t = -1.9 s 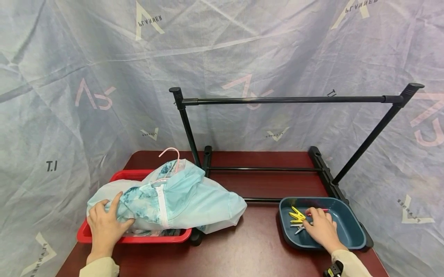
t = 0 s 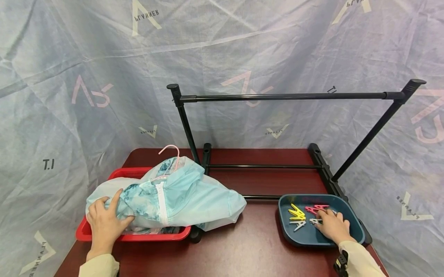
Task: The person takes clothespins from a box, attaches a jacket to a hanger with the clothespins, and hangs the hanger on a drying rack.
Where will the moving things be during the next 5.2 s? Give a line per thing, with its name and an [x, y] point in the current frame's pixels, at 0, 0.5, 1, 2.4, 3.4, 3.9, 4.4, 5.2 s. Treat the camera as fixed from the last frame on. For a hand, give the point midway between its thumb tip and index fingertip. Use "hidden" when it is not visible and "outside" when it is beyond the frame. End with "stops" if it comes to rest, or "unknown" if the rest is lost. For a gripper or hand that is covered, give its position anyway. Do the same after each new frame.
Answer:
grey clothespin: [316, 222] [316, 222] [318, 221] [308, 199] [298, 191] [292, 188] [286, 187] [275, 184]
right hand: [317, 223] [317, 225] [319, 224] [311, 201] [300, 195] [295, 192] [288, 191] [278, 188]

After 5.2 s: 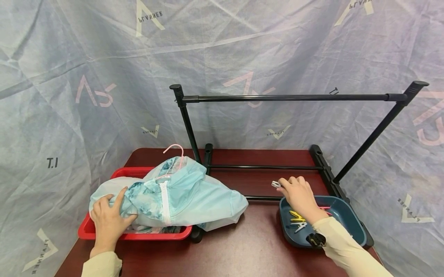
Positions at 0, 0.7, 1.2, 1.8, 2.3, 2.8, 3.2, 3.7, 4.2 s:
grey clothespin: [277, 185] [268, 182] [262, 182] [254, 183] [251, 183] [249, 184] [246, 184] [242, 183] [238, 183]
right hand: [280, 189] [270, 187] [265, 185] [258, 186] [255, 187] [252, 187] [249, 187] [246, 187] [241, 186]

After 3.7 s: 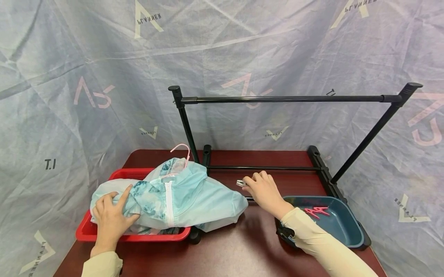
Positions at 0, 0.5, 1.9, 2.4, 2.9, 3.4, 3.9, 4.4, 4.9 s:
grey clothespin: [241, 184] [237, 183] [227, 184] [225, 184] [221, 185] [217, 187] [213, 188] [211, 188] [208, 187]
right hand: [245, 187] [240, 187] [230, 188] [228, 189] [224, 189] [219, 191] [216, 191] [214, 191] [210, 191]

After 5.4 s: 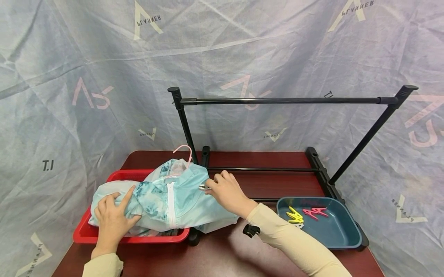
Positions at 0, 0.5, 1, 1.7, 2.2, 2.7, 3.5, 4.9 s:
grey clothespin: [204, 188] [200, 187] [197, 187] [194, 188] [190, 189] [186, 189] [181, 188] [172, 185]
right hand: [207, 191] [204, 191] [201, 190] [198, 191] [195, 192] [191, 192] [186, 192] [176, 188]

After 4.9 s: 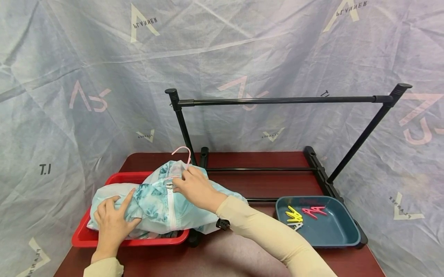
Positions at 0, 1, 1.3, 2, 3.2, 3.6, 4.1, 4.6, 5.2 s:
grey clothespin: [171, 186] [166, 184] [165, 184] [163, 184] [164, 182] [165, 181] [164, 181] hidden hidden
pink hanger: [186, 168] [186, 168] [186, 168] [186, 168] [191, 166] [192, 166] stops
right hand: [175, 189] [170, 188] [168, 188] [166, 187] [168, 185] [170, 183] [169, 181] stops

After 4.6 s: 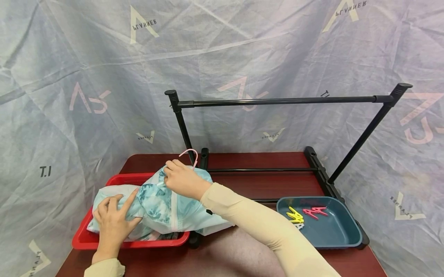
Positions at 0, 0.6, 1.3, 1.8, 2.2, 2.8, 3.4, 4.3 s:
right hand: [169, 179] [169, 179] [167, 184] [168, 183] [169, 184] [171, 185] [168, 186] [169, 191]

